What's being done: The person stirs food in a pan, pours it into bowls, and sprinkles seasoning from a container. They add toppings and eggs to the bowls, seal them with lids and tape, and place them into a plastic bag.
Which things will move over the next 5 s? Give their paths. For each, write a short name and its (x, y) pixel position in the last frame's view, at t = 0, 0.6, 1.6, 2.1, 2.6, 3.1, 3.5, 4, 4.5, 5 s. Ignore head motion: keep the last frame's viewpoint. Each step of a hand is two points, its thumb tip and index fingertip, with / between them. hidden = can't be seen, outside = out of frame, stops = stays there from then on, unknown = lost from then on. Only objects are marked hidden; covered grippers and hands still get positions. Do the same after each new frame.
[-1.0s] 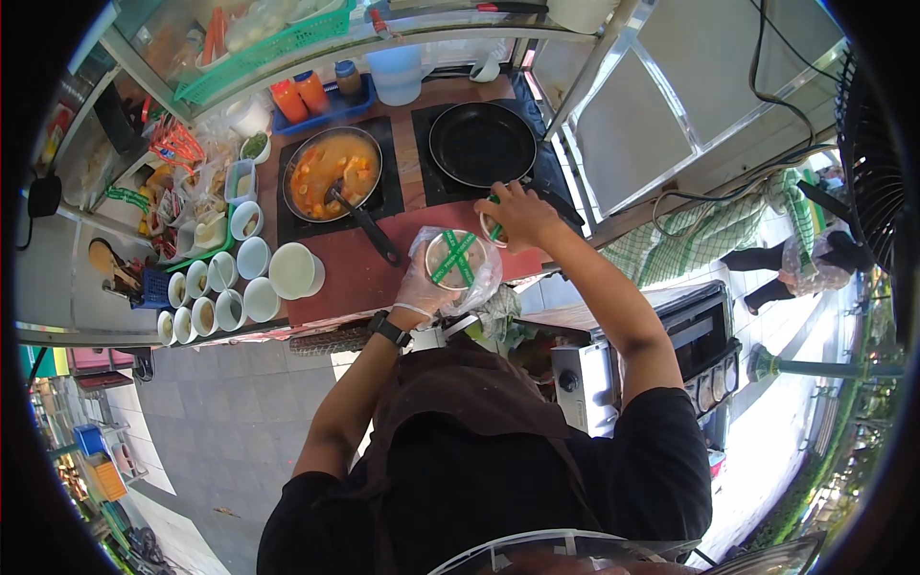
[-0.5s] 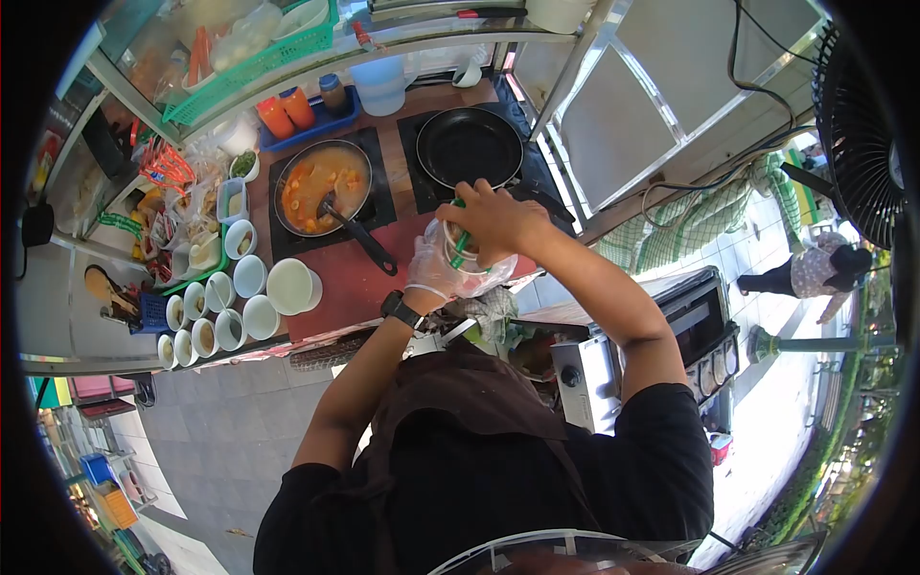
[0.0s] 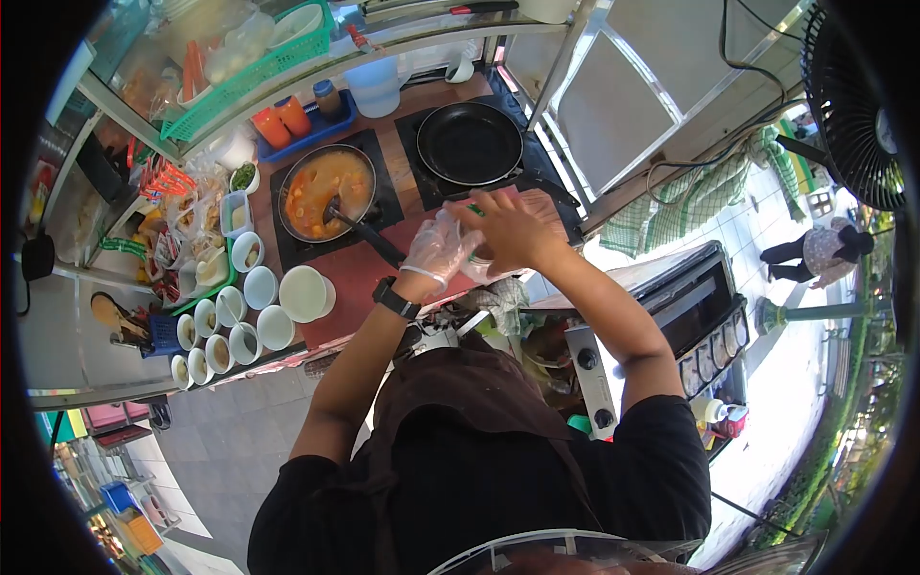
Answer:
clear plastic bag: (471, 259) (488, 245) (484, 236) (501, 234) (497, 236) stops
left hand: (482, 249)/(466, 217) (476, 216)/(472, 217) (499, 199)/(491, 191) (486, 210)/(483, 210) (503, 187)/(506, 178) (489, 219)/(497, 186) (498, 221)/(487, 213) (480, 229)/(475, 227) (495, 208)/(493, 200) (483, 221)/(478, 207)
right hand: (495, 262)/(456, 207) (536, 243)/(540, 224) (498, 237)/(486, 219) (542, 215)/(554, 211) (511, 217)/(513, 213) (487, 217)/(489, 209) (498, 206)/(492, 201) (524, 228)/(515, 219) (492, 226)/(489, 223) (494, 223)/(493, 216)

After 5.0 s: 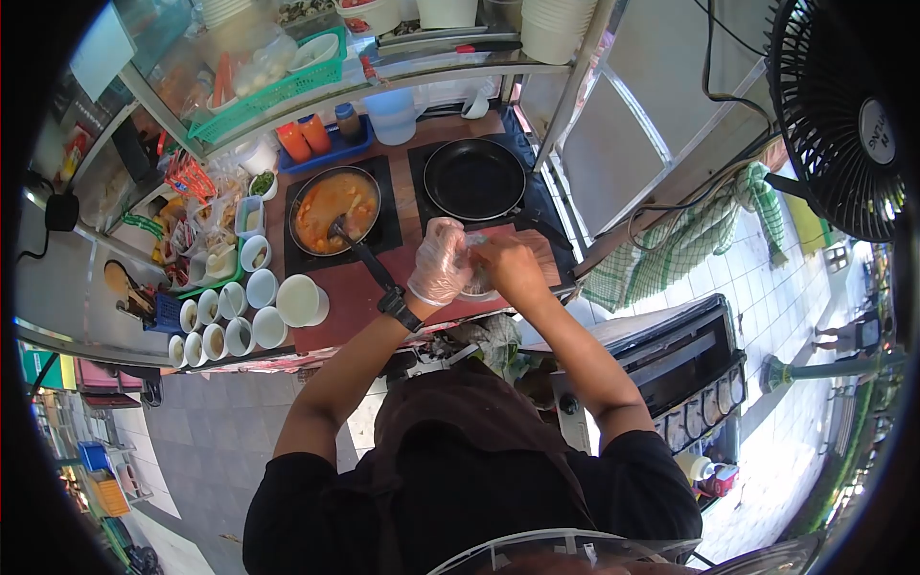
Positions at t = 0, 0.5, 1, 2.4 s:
left hand: (467, 255)/(461, 240) (466, 258)/(462, 244) (478, 264)/(471, 258) (605, 483)/(596, 477)
right hand: (478, 257)/(478, 250) (484, 256)/(480, 252) (489, 253)/(484, 245) (607, 488)/(600, 481)

